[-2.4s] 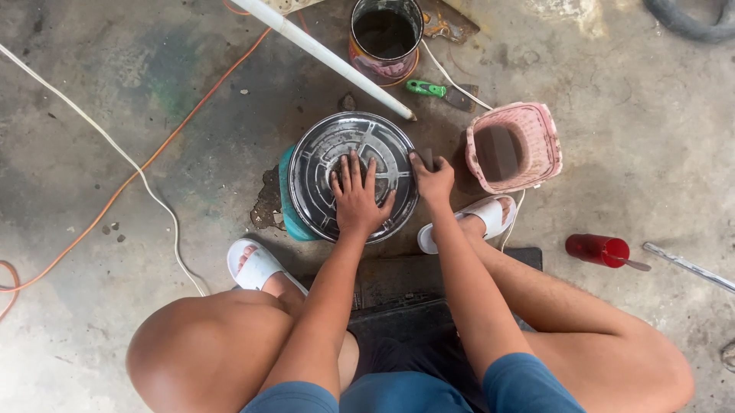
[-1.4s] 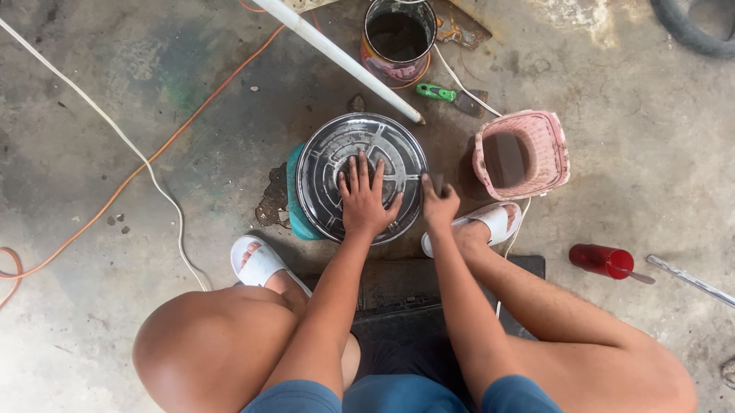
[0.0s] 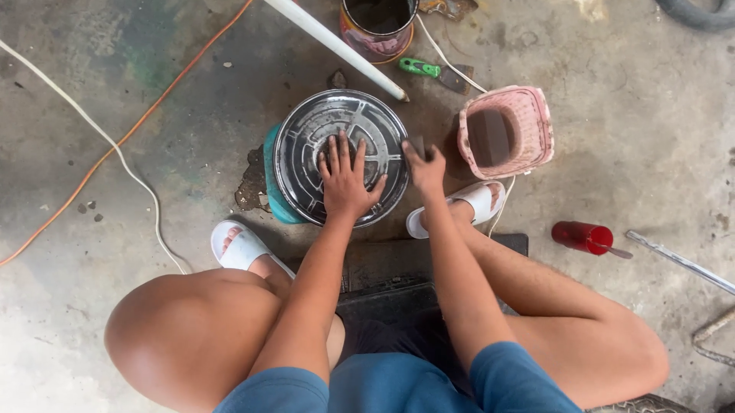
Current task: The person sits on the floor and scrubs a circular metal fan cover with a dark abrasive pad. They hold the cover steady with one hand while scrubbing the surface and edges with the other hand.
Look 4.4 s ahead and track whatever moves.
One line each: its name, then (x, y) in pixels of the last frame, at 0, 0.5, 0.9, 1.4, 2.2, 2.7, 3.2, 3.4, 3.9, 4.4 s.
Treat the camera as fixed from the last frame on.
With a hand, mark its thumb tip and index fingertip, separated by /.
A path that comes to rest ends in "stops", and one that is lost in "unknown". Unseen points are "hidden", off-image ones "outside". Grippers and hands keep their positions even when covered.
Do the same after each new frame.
dark abrasive pad: (417, 147) (400, 198) (387, 205) (387, 207) (407, 170) (405, 181) (409, 179) (401, 192) (406, 180) (392, 209)
round metal fan cover: (341, 157) (337, 171) (339, 161) (358, 153) (361, 151) (343, 154) (337, 159) stops
left hand: (384, 177)/(361, 140) (384, 194)/(355, 150) (377, 210)/(365, 164) (374, 215)/(373, 172) (380, 208)/(373, 171) (372, 207)/(361, 172) stops
right hand: (404, 143)/(416, 148) (387, 189)/(392, 194) (383, 182)/(394, 182) (393, 186)/(401, 192) (410, 146)/(418, 155) (404, 172)/(410, 176) (401, 173)/(408, 183) (394, 186)/(399, 188) (403, 175)/(403, 174) (390, 199)/(393, 202)

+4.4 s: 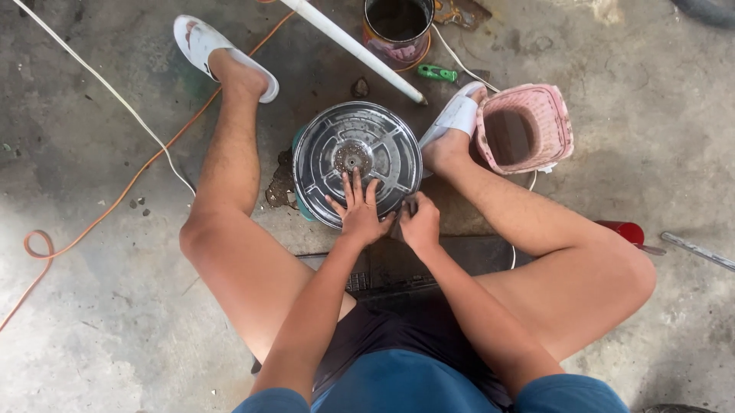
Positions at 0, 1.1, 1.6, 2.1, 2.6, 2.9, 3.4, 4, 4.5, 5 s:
dark abrasive pad: (405, 213) (422, 192) (414, 205) (425, 184) (414, 209) (442, 183) (431, 216) (421, 211) (396, 221) (383, 230)
left hand: (392, 214)/(375, 180) (394, 216)/(377, 183) (396, 220)/(379, 186) (393, 227)/(381, 187) (387, 230)/(384, 180) (391, 229)/(384, 183) (410, 218)/(417, 200) (400, 201)/(400, 207) (384, 208)/(395, 197) (380, 224)/(390, 214)
right hand: (404, 203)/(407, 206) (418, 187)/(418, 187) (416, 205)/(417, 199) (422, 186)/(423, 181) (416, 212)/(414, 210) (435, 179)/(434, 178) (425, 221)/(440, 223) (420, 220)/(430, 221) (405, 246)/(395, 230) (383, 238)/(383, 230)

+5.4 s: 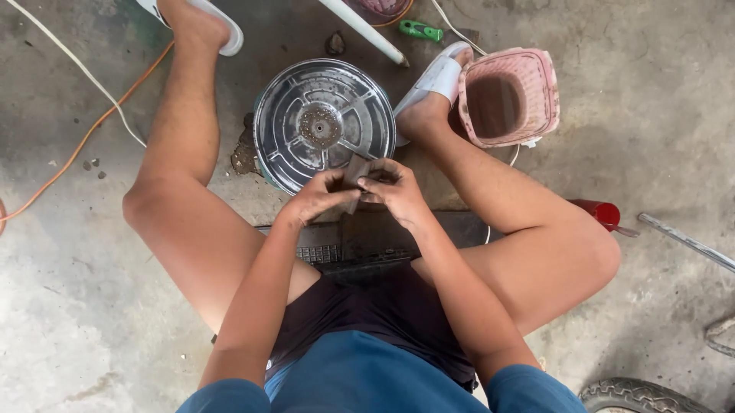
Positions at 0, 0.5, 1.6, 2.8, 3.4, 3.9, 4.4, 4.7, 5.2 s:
dark abrasive pad: (355, 181) (366, 163) (372, 150) (372, 162) (374, 156) (367, 155) (372, 156) (380, 145) (372, 158)
left hand: (361, 198)/(359, 188) (373, 172)/(366, 167) (361, 160)/(358, 155) (367, 172)/(370, 168) (370, 158)/(372, 159) (368, 172)/(370, 165) (374, 172)/(377, 163) (381, 156)/(383, 149) (372, 167)/(377, 160)
right hand: (360, 183)/(365, 171) (378, 165)/(381, 163) (375, 136)/(384, 138) (387, 132)/(390, 140) (390, 125)/(391, 130) (392, 124)/(394, 128) (394, 128)/(399, 131) stops

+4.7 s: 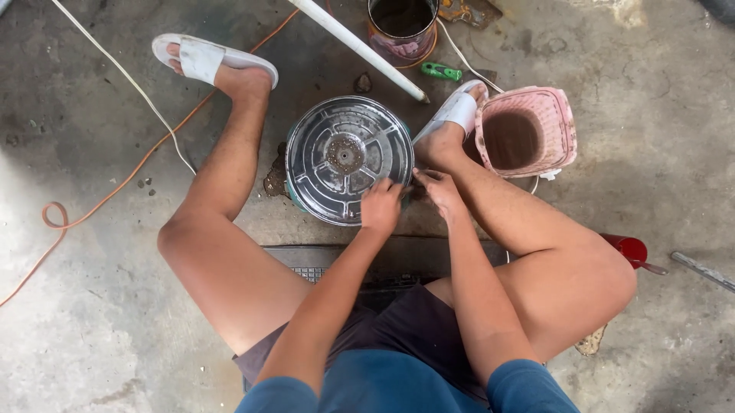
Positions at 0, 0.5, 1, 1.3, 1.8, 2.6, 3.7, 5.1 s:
dark abrasive pad: (397, 186) (389, 197) (385, 200) (406, 179) (402, 183) (401, 185) (405, 177) (390, 199)
left hand: (397, 196)/(400, 190) (388, 206)/(394, 199) (382, 211)/(389, 205) (400, 185)/(403, 183) (398, 194)/(400, 189) (396, 194)/(398, 193) (399, 183)/(400, 185) (386, 207)/(389, 205)

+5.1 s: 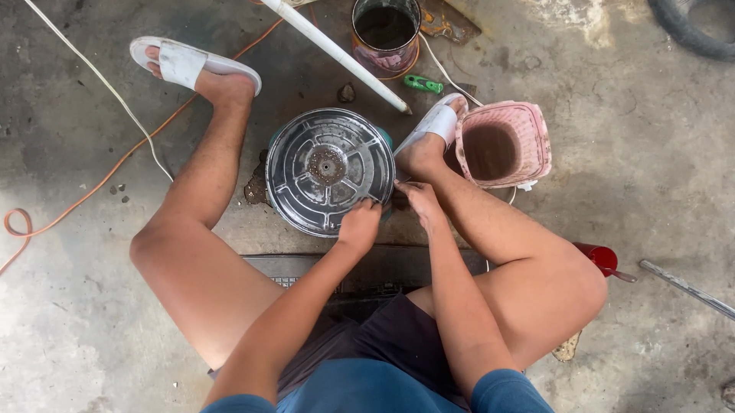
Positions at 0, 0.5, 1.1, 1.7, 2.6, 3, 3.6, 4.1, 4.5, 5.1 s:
dark abrasive pad: (377, 205) (387, 188) (388, 184) (387, 188) (380, 202) (374, 207) (370, 209) (385, 192) stops
left hand: (373, 214)/(375, 211) (381, 196)/(383, 195) (383, 194)/(383, 195) (381, 200)/(382, 197) (375, 212)/(376, 209) (370, 219)/(373, 215) (369, 222)/(372, 218) (379, 205)/(383, 204) stops

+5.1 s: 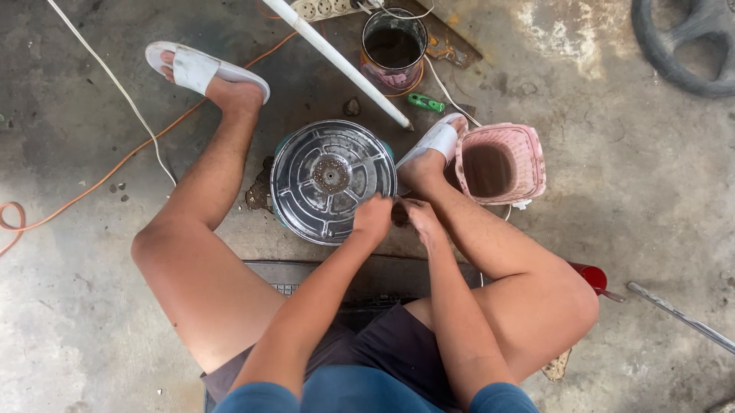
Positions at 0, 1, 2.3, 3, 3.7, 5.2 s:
dark abrasive pad: (387, 200) (367, 215) (361, 223) (364, 218) (385, 211) (384, 214)
left hand: (384, 212)/(384, 209) (363, 229)/(367, 225) (356, 236)/(358, 235) (360, 236)/(366, 225) (378, 221)/(383, 210) (377, 226)/(383, 214)

